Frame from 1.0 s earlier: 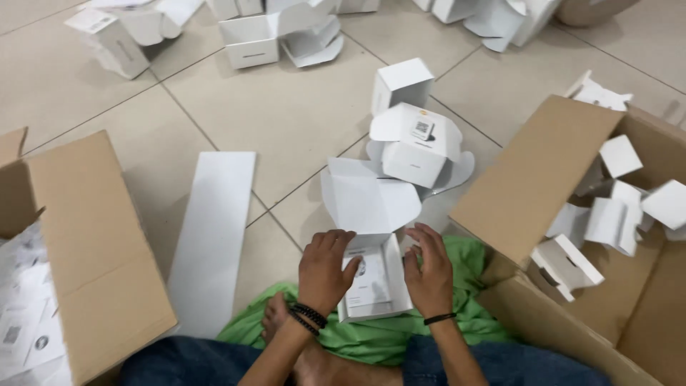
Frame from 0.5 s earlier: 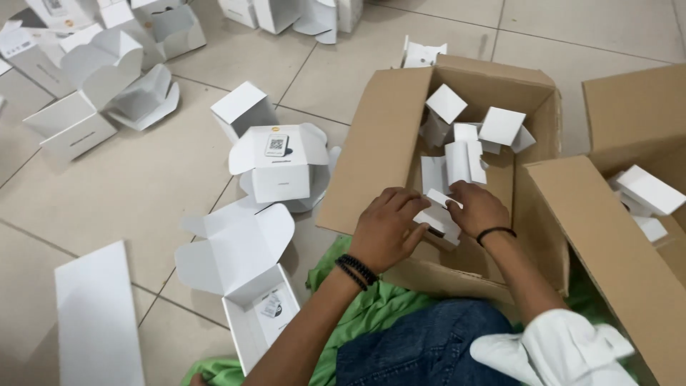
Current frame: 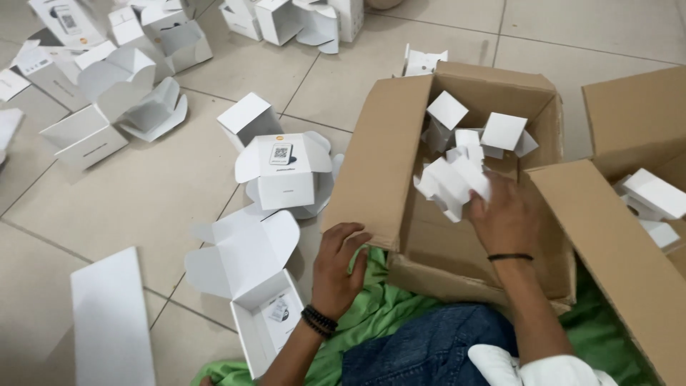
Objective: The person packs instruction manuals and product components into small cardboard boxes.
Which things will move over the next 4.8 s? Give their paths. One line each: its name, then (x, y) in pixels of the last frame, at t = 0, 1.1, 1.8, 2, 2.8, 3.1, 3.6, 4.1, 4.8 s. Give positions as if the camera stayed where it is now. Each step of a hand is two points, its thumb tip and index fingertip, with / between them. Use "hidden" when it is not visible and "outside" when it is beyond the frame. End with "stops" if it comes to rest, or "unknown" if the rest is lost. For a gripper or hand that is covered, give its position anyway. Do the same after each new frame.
white cardboard tray insert with slot: (452, 187) (267, 315) (274, 328) stops
folded white cardboard insert with slot: (466, 159) (466, 159) (466, 159) (453, 168) (463, 144) (515, 133) (475, 140) (453, 188) (453, 188)
white cardboard cover insert with round holes: (467, 139) (467, 139) (467, 139) (467, 139) (467, 139) (467, 139) (467, 139) (442, 213) (411, 212)
left hand: (361, 251)/(369, 236) (254, 316)/(240, 303) (282, 281)/(265, 259) (291, 270)/(275, 246) (402, 206)/(405, 177) (401, 201)/(403, 177) (397, 200)/(401, 177) (398, 202)/(401, 180) (356, 245)/(352, 219)
right hand: (473, 195)/(489, 176) (288, 297)/(274, 278) (343, 232)/(345, 217) (430, 195)/(436, 181) (470, 162)/(503, 132) (528, 152)/(516, 132) (480, 155)/(506, 126) (436, 208)/(445, 179) (462, 223)/(473, 188)

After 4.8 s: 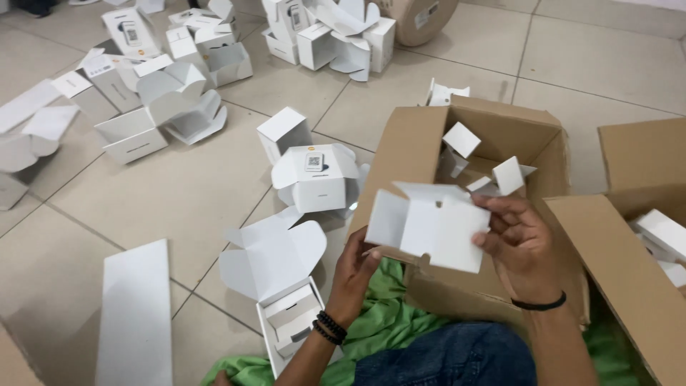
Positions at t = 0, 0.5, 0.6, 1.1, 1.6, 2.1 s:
white cardboard cover insert with round holes: (431, 226) (247, 313) (248, 322) (256, 306) (261, 313) (265, 311)
left hand: (379, 251)/(376, 228) (268, 313)/(258, 290) (269, 327)/(254, 306) (278, 336)/(259, 307) (277, 345)/(271, 317) (278, 345)/(274, 321)
right hand: (479, 238)/(490, 207) (335, 271)/(330, 256) (331, 278)/(327, 267) (325, 301)/(317, 287) (328, 310)/(315, 293) (329, 313)/(319, 294)

